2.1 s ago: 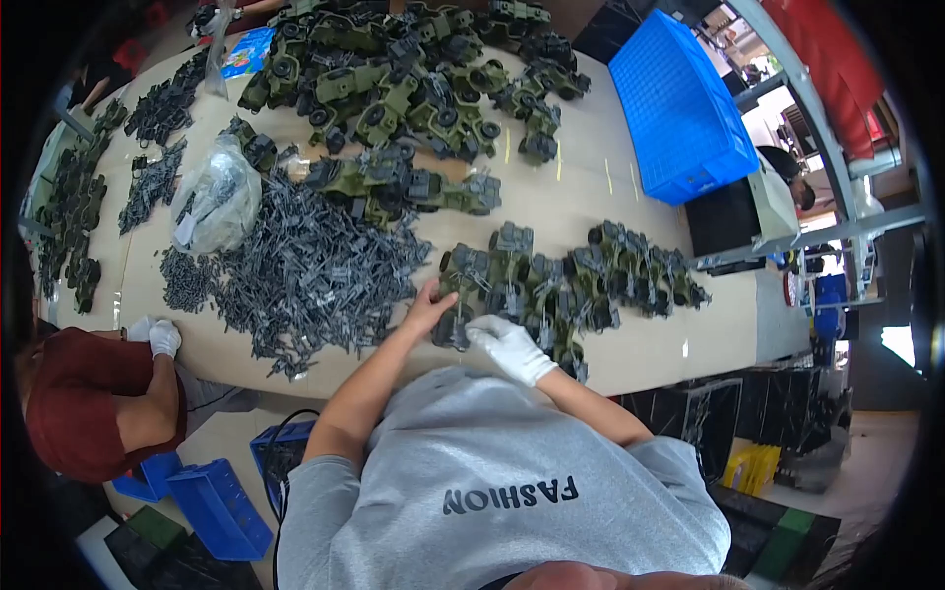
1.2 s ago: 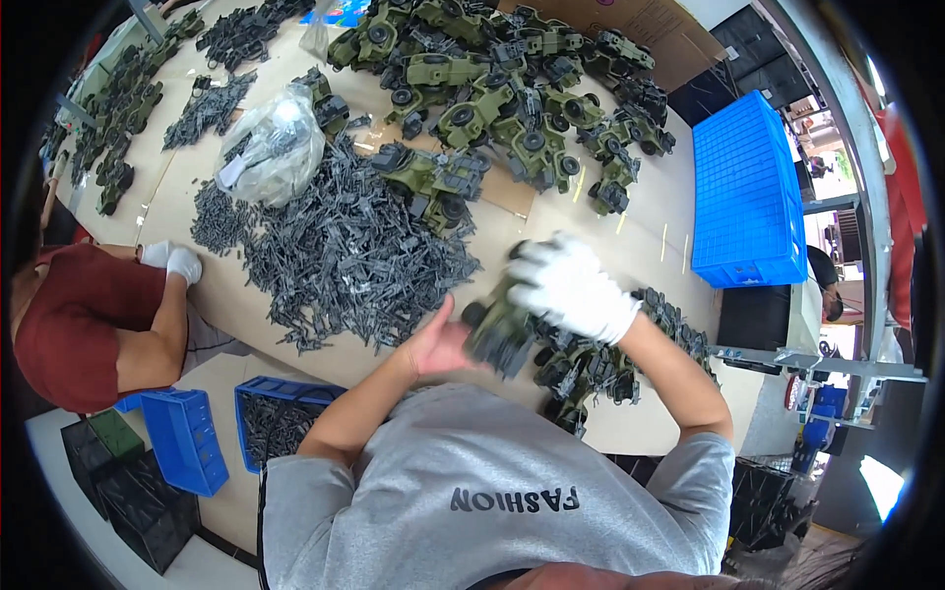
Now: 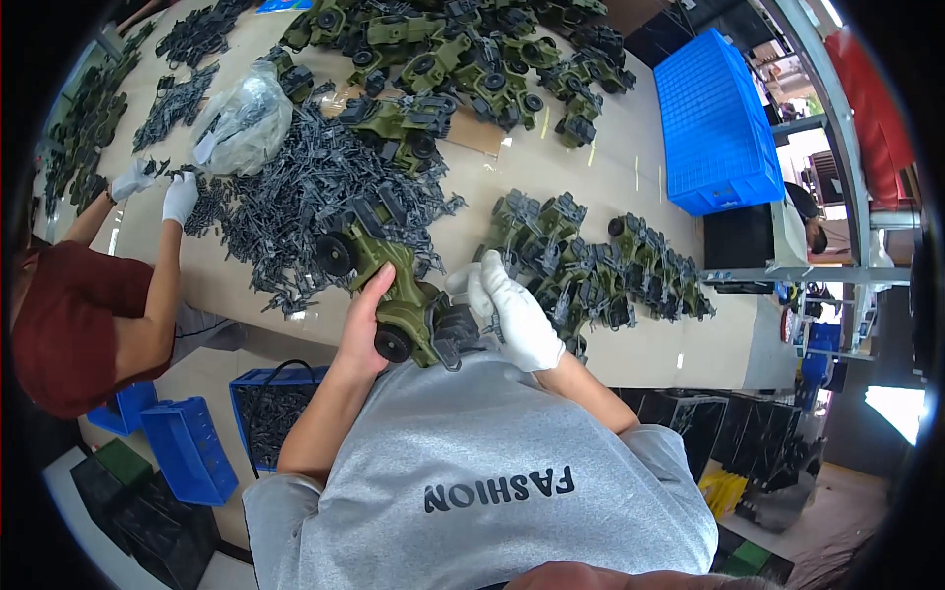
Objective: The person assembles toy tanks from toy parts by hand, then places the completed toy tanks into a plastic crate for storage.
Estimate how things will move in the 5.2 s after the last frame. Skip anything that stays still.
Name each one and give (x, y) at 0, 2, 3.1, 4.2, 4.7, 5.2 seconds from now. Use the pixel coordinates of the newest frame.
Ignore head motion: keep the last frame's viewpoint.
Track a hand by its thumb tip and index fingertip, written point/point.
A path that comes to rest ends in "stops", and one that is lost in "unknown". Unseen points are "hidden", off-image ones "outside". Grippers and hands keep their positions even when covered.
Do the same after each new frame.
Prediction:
green toy military vehicle: (399, 295) (637, 204) (615, 201) stops
green toy military vehicle: (402, 118) (402, 118) (346, 260) (389, 300) (397, 313) (415, 325)
small gray toy gun part: hidden hidden (451, 208) (422, 268) (436, 281) (473, 285)
left hand: (387, 267)/(406, 261) (417, 272)/(423, 268) (329, 255)/(366, 241) (372, 282)/(388, 272) (395, 299)/(389, 275) (420, 337)/(401, 295)
right hand: (495, 253)/(469, 308) (627, 203)/(635, 204) (456, 211)/(454, 197) (467, 287)/(437, 292) (474, 317)/(457, 339) (496, 294)/(451, 305)

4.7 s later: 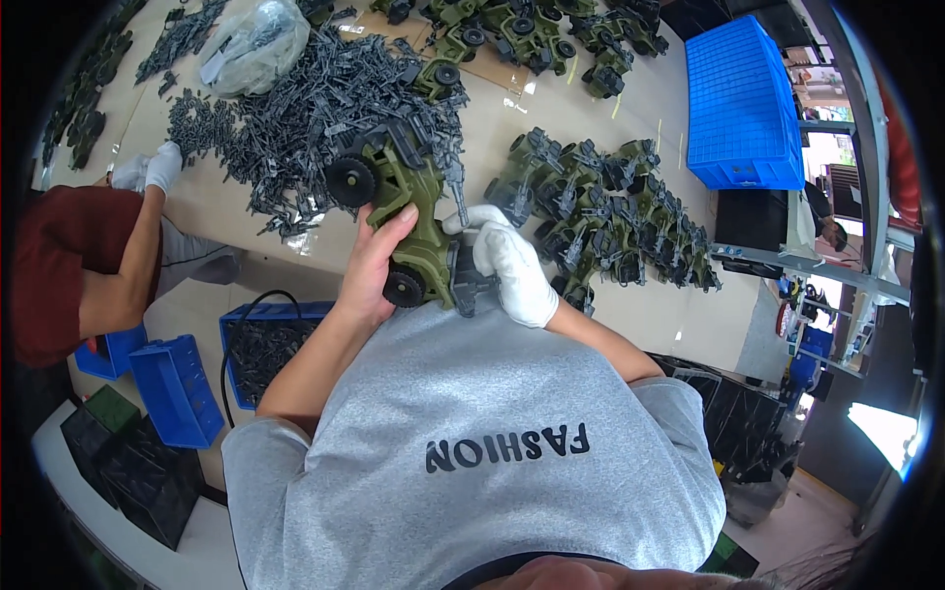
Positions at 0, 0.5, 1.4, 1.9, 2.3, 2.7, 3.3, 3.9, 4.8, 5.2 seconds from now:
green toy military vehicle: (411, 221) (432, 230) (511, 161) (550, 175) stops
green toy military vehicle: (440, 74) (440, 74) (440, 74) (480, 70) (457, 91) (326, 153) (405, 155) (413, 199) (426, 207) (431, 224)
small gray toy gun part: (456, 192) (497, 200) hidden hidden hidden hidden hidden hidden hidden hidden
small gray toy gun part: hidden hidden hidden hidden hidden (473, 82) (460, 151) (466, 163) (479, 187) (498, 224)
left hand: (408, 209)/(403, 186) (434, 250)/(415, 205) (489, 177)/(471, 160) (455, 162)/(468, 161) (417, 88)/(460, 101) (312, 152)/(350, 139) (385, 131)/(434, 137) (401, 190)/(426, 183) (431, 217)/(420, 186) (441, 249)/(428, 209)
right hand: (496, 232)/(471, 259) (522, 211)/(469, 221) (499, 99)/(498, 99) (486, 110)/(489, 72) (479, 150)/(470, 93) (474, 96)/(480, 87) (479, 152)/(465, 139) (544, 180)/(529, 224) (507, 229)/(468, 233) (517, 236)/(498, 212)

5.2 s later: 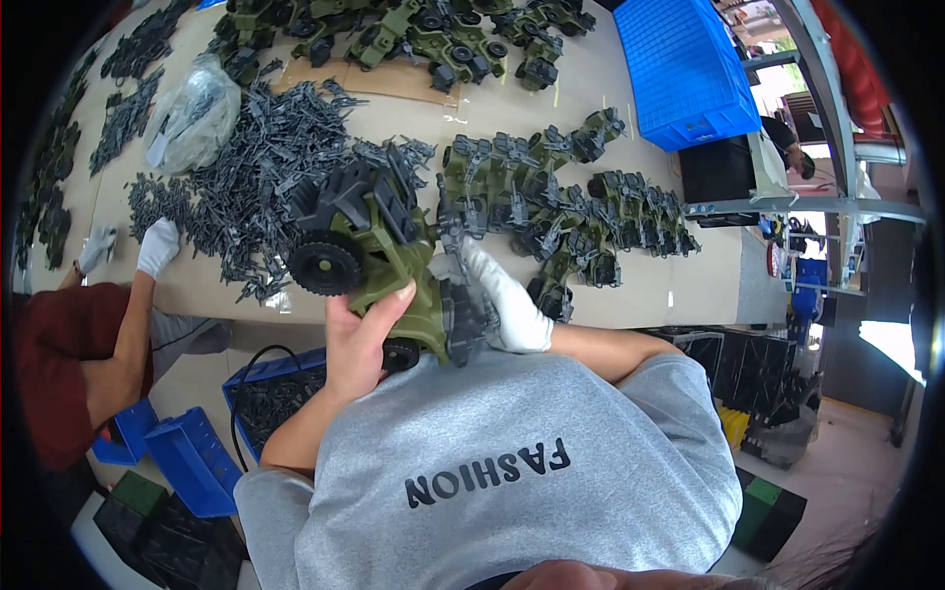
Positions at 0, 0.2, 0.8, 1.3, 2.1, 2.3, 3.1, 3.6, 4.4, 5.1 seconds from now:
green toy military vehicle: (391, 263) (392, 266) (530, 201) (569, 225) (619, 260) stops
green toy military vehicle: (461, 56) (461, 56) (461, 56) (455, 54) (382, 204) (327, 223) (291, 292) (334, 272) (358, 277) (360, 292)
small gray toy gun part: hidden hidden hidden hidden hidden hidden (405, 218) (355, 248) (386, 237) (392, 267)
left hand: (399, 289)/(380, 252) (407, 303)/(392, 263) (527, 214)/(516, 190) (361, 213)/(367, 205) (386, 157)/(415, 157) (303, 193)/(343, 174) (246, 279)/(282, 243) (302, 253)/(329, 241) (353, 271)/(358, 252) (356, 296)/(358, 273)
right hand: (473, 256)/(452, 235) (471, 270)/(442, 250) (571, 237)/(564, 212) (445, 78)/(474, 43) (488, 218)/(479, 180) (585, 223)/(565, 217) (407, 211)/(393, 201) (417, 236)/(387, 259) (438, 211)/(395, 247) (416, 277)/(380, 273)

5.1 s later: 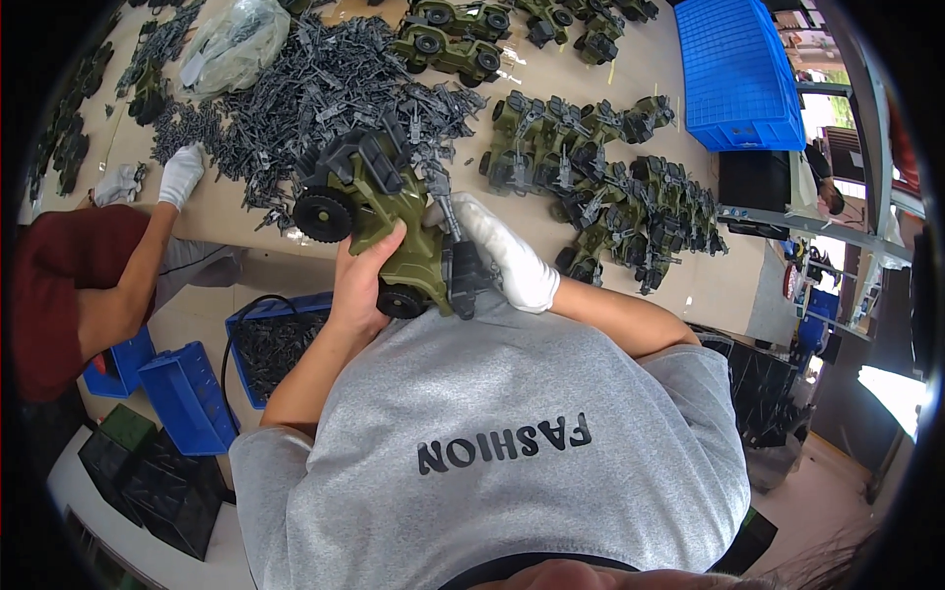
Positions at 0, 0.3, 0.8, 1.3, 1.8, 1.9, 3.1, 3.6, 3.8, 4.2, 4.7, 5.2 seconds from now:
green toy military vehicle: (396, 229) (396, 233) (423, 181) (663, 189) (665, 165) stops
green toy military vehicle: (447, 52) (447, 52) (447, 52) (447, 52) (459, 54) (458, 55) (361, 141) (400, 169) (410, 178) (400, 220) (407, 212) (444, 209)
left hand: (399, 226)/(403, 204) (400, 230)/(404, 210) (449, 157)/(463, 156) (413, 180)/(424, 174) (358, 168)/(376, 162) (370, 162)/(388, 157) (331, 130)/(372, 122) (383, 147)/(403, 142) (396, 158)/(420, 154) (396, 184)/(421, 180) (407, 181)/(430, 178) (451, 212)/(442, 182)
right hand: (467, 215)/(426, 208) (463, 218)/(433, 204) (502, 199)/(484, 178) (664, 155)/(689, 158) (465, 41)/(477, 45) (466, 45)/(480, 45) (478, 115)/(476, 109) (510, 120)/(466, 157) (520, 149)/(470, 173) (511, 225)/(487, 220) (530, 204)/(484, 199) (535, 204)/(503, 190)

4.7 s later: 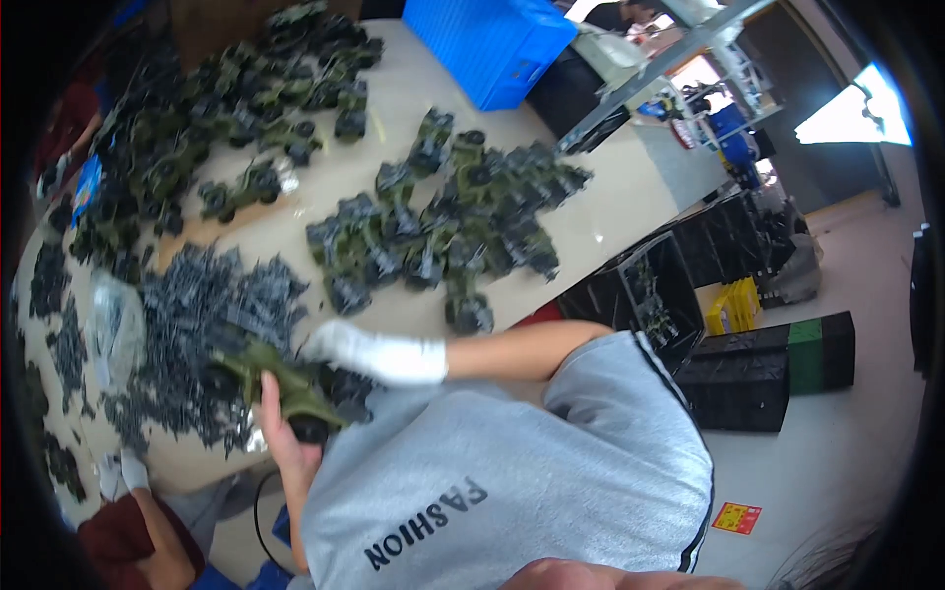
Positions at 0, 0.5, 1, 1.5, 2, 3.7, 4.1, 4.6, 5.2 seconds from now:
green toy military vehicle: (288, 391) (307, 372) (314, 323) (556, 170) (547, 161) stops
green toy military vehicle: hidden hidden hidden hidden (354, 167) (283, 362) (293, 364) (311, 364) (401, 247)
small gray toy gun part: hidden hidden hidden hidden hidden hidden (266, 329) (305, 309) hidden
left hand: (262, 379)/(279, 361) (292, 386)/(280, 364) (299, 314)/(299, 302) (312, 304)/(324, 292) (258, 351)/(267, 342) (249, 356)/(258, 346) (264, 368)/(264, 353) (287, 382)/(273, 357) (368, 249)/(366, 242)
right hand: (327, 344)/(312, 354) (345, 329)/(334, 325) (349, 307)/(335, 297) (560, 147)/(562, 152) (356, 148)/(355, 121) (292, 289)/(289, 347) (302, 328)/(305, 363) (334, 320)/(324, 345) (428, 248)/(408, 242)

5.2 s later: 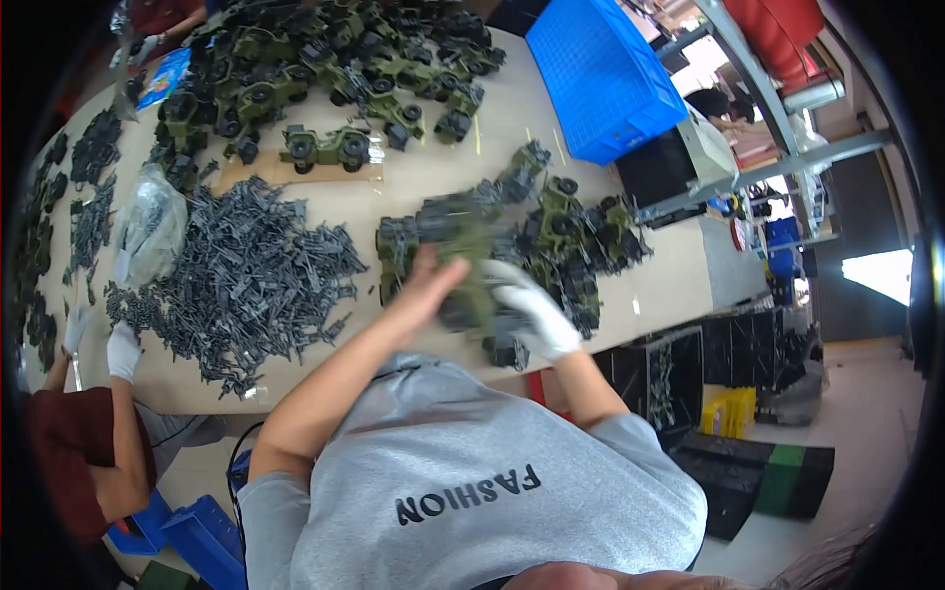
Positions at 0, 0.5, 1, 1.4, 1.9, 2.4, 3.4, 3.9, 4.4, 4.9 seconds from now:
green toy military vehicle: (470, 265) (574, 286) stops
green toy military vehicle: (326, 147) (326, 147) (342, 149) (301, 281) (260, 329) (308, 321) (315, 359) (329, 353) (338, 361) (354, 304)
small gray toy gun part: hidden hidden hidden hidden (335, 221) (331, 245) (323, 325) (344, 316) (380, 312) hidden
left hand: (454, 264)/(444, 252) (315, 291)/(324, 281) (281, 294)/(300, 284) (268, 278)/(310, 252) (236, 331)/(267, 293) (277, 317)/(306, 283) (292, 345)/(310, 332) (308, 339)/(328, 328) (338, 367)/(324, 339) (360, 295)/(361, 280)
right hand: (511, 284)/(488, 269) (505, 162)/(522, 140) (361, 165)/(362, 148) (337, 211)/(333, 191) (329, 204)/(330, 207) (373, 324)/(345, 298) (385, 311)/(392, 365) (392, 335)/(362, 345) (399, 321)/(380, 307) (407, 306)/(395, 285)

